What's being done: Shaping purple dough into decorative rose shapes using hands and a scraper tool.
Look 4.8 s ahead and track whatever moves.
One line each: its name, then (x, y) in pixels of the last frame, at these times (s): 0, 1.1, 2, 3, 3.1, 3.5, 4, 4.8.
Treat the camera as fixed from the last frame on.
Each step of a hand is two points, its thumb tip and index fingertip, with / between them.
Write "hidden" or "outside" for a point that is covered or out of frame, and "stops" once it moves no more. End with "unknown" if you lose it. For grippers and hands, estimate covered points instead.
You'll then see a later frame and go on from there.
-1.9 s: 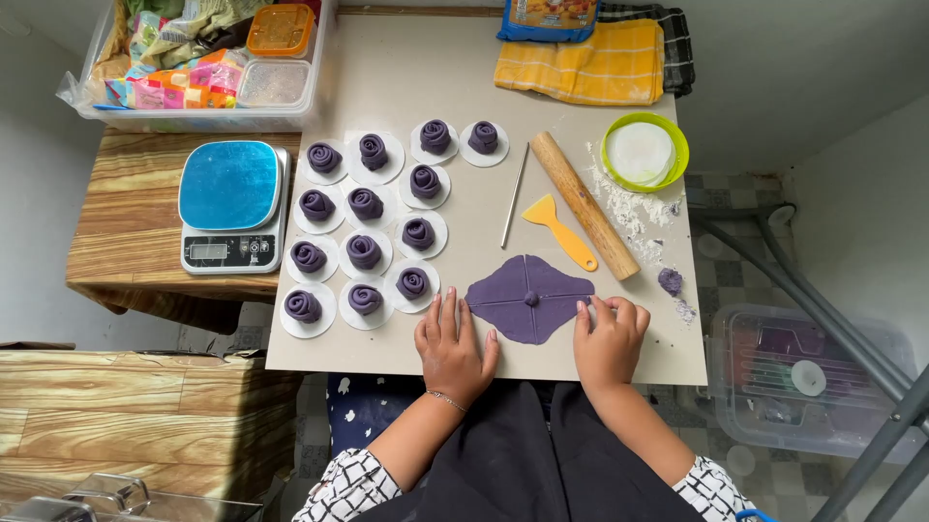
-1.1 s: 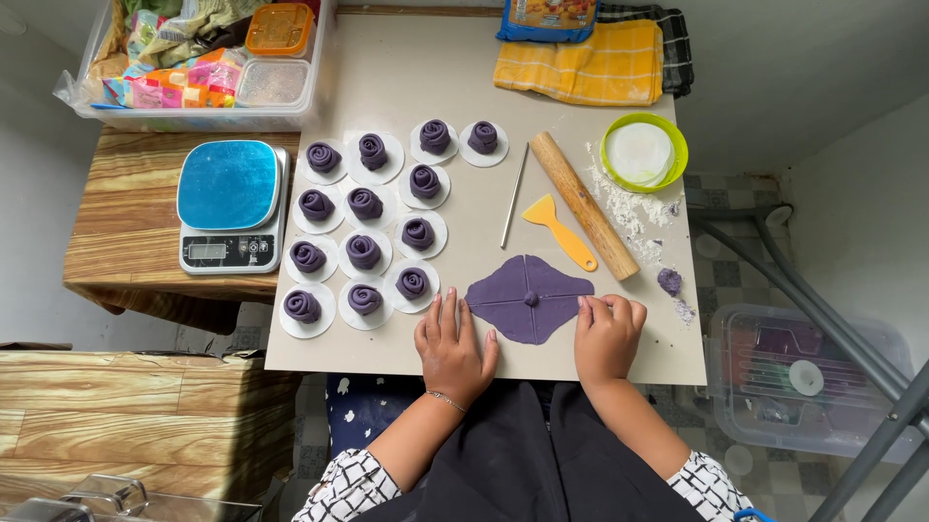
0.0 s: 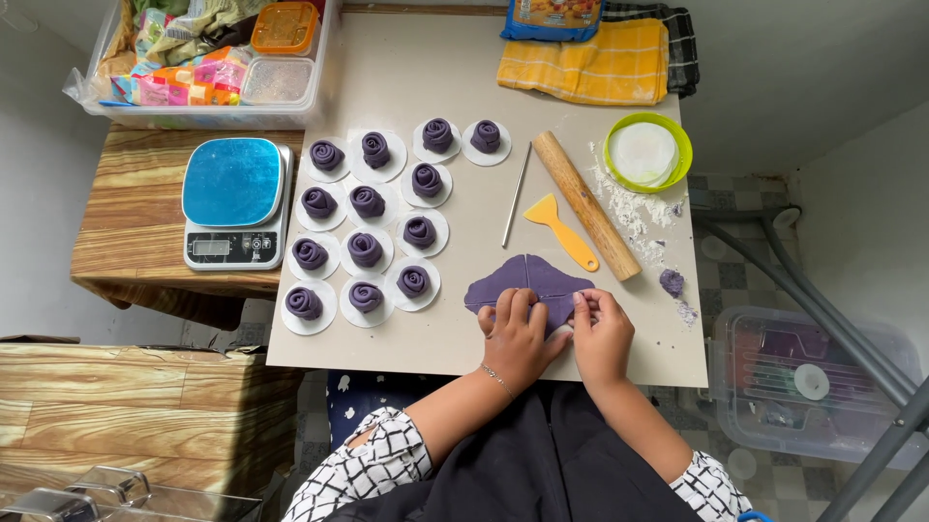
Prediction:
left hand: (565, 333)/(539, 321) (562, 317)/(547, 320) (543, 318)/(541, 330) (525, 322)/(521, 324) (523, 320)/(515, 322) (514, 309)/(510, 308) (505, 293)/(503, 294) (513, 291)/(518, 283)
right hand: (579, 296)/(582, 297) (567, 299)/(577, 289) (568, 292)/(569, 284) (572, 298)/(567, 287) (570, 300)/(566, 287) stops

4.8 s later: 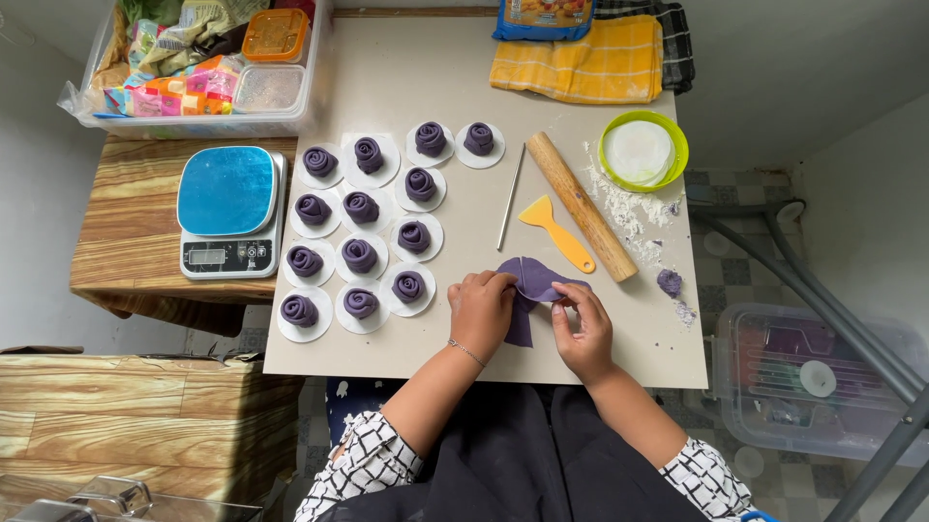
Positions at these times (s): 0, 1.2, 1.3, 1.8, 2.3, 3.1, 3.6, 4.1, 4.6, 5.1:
left hand: (510, 292)/(514, 285) (528, 312)/(536, 274) (526, 312)/(537, 273) (526, 310)/(539, 269) (528, 306)/(550, 271) (524, 304)/(536, 261) (523, 300)/(532, 263) (514, 279)/(547, 272) (519, 276)/(518, 279) (510, 293)/(509, 291)
right hand: (558, 303)/(556, 287) (561, 301)/(563, 280) (560, 302)/(563, 279) (562, 302)/(564, 279) (561, 301)/(565, 280) (557, 302)/(567, 271) (545, 306)/(553, 272) (537, 309)/(552, 282) (528, 309)/(541, 285) (528, 308)/(537, 287)

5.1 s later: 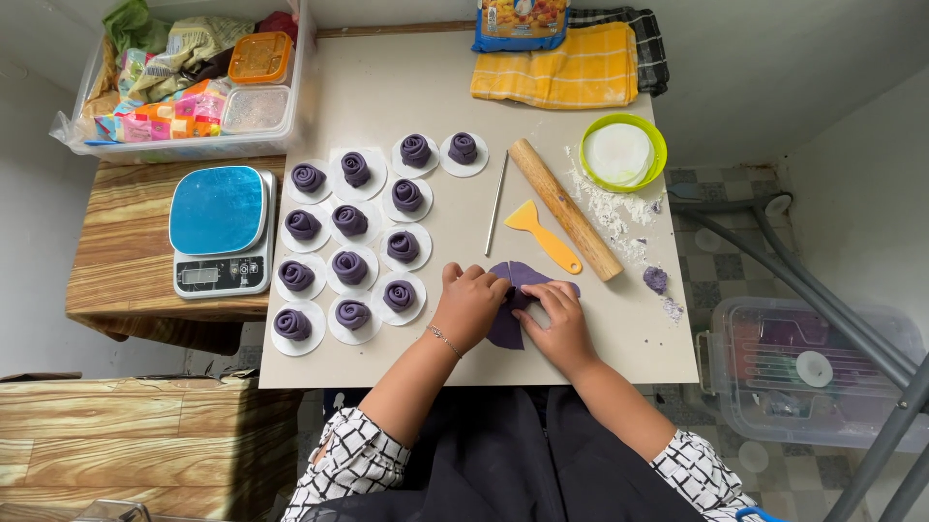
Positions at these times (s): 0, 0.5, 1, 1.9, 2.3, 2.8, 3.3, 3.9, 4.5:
left hand: (498, 297)/(496, 295) (503, 313)/(501, 305) (507, 319)/(501, 298) (516, 329)/(502, 280) (508, 337)/(502, 281) (515, 311)/(511, 278) (522, 315)/(516, 293) (517, 317)/(512, 298) (518, 305)/(508, 297)
right hand: (515, 311)/(522, 289) (516, 310)/(522, 292) (518, 310)/(516, 301) (524, 314)/(525, 306) (516, 327)/(526, 314) (532, 313)/(533, 312) (536, 309)/(537, 310) (534, 301)/(536, 305) (530, 298)/(535, 298)

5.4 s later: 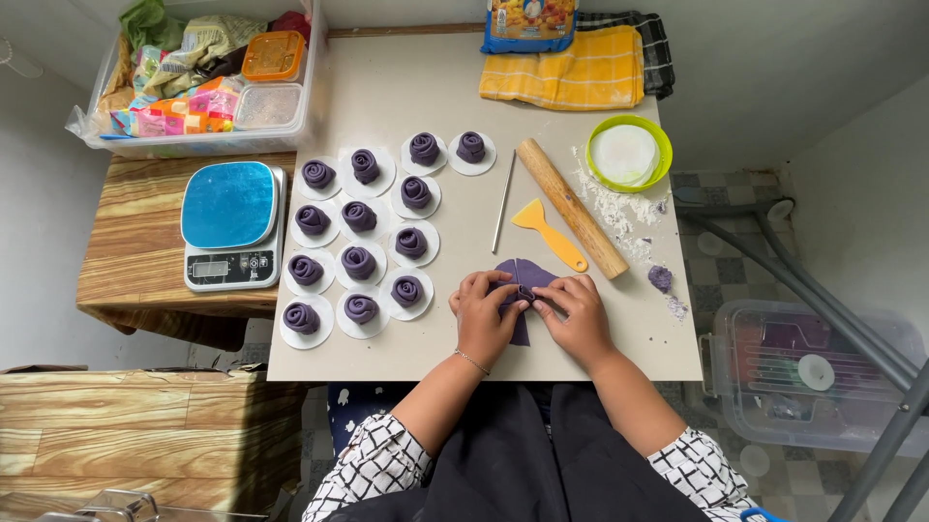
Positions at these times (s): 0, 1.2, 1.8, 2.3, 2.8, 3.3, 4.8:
right hand: (535, 302)/(534, 294) (550, 306)/(535, 297) (538, 294)/(539, 294) (537, 296)/(538, 298) (535, 298)/(534, 296) (542, 291)/(539, 292) (550, 319)/(532, 301)

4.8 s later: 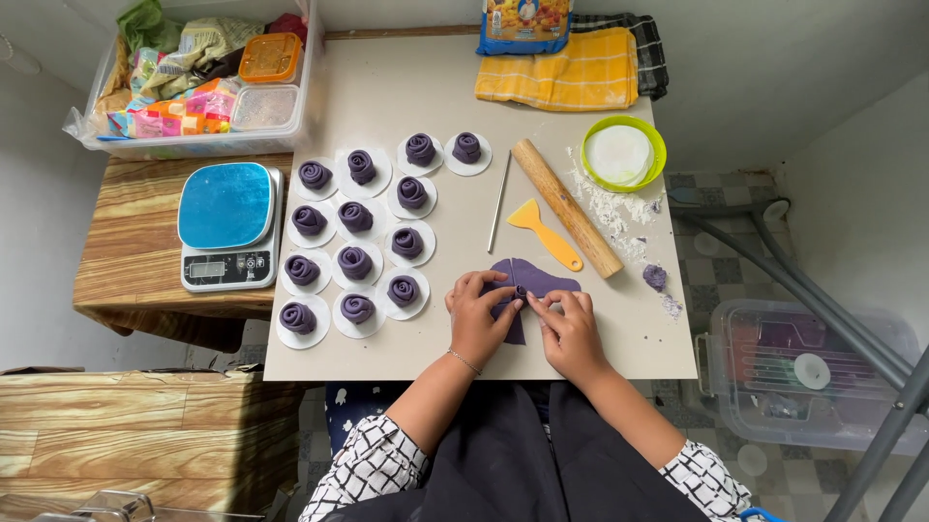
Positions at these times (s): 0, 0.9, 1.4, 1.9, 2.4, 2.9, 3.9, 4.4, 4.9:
yellow plastic scraper: (544, 235) (544, 235) (544, 235) (544, 235) (544, 235) (544, 235) (544, 235) (538, 233) (595, 326)
left hand: (517, 302)/(515, 293) (513, 298)/(520, 291) (511, 296)/(523, 291) (519, 292)/(522, 290) (520, 307)/(516, 292) (520, 309)/(515, 291) (474, 291)/(485, 282) (495, 339)/(482, 303) (488, 342)/(470, 308)
right hand: (545, 317)/(527, 299) (548, 314)/(531, 297) (545, 316)/(529, 301) (546, 313)/(532, 295) (553, 314)/(530, 298) (548, 314)/(526, 292) (569, 270)/(565, 258) (556, 254)/(560, 234) (616, 343)/(612, 322)

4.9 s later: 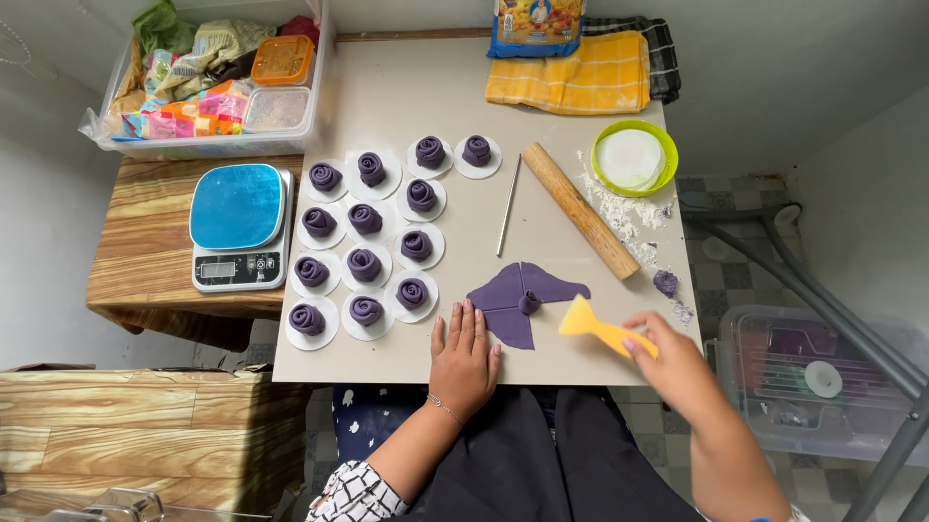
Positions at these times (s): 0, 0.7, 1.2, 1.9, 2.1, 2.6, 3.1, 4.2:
yellow plastic scraper: (607, 332) (554, 370) (536, 364) (515, 358) (510, 357) (500, 357) (492, 360) (503, 366)
left hand: (498, 346)/(481, 313) (495, 345)/(482, 315) (493, 347)/(479, 316) (491, 352)/(478, 318) (490, 351)/(477, 319) (485, 351)/(473, 321) (476, 347)/(470, 320) (475, 324)/(481, 309)
right hand: (628, 350)/(624, 328) (571, 385)/(574, 386) (547, 375)/(553, 376) (522, 366)/(528, 367) (517, 364)/(523, 366) (508, 365)/(512, 360) (503, 366)/(504, 360) (525, 377)/(524, 377)

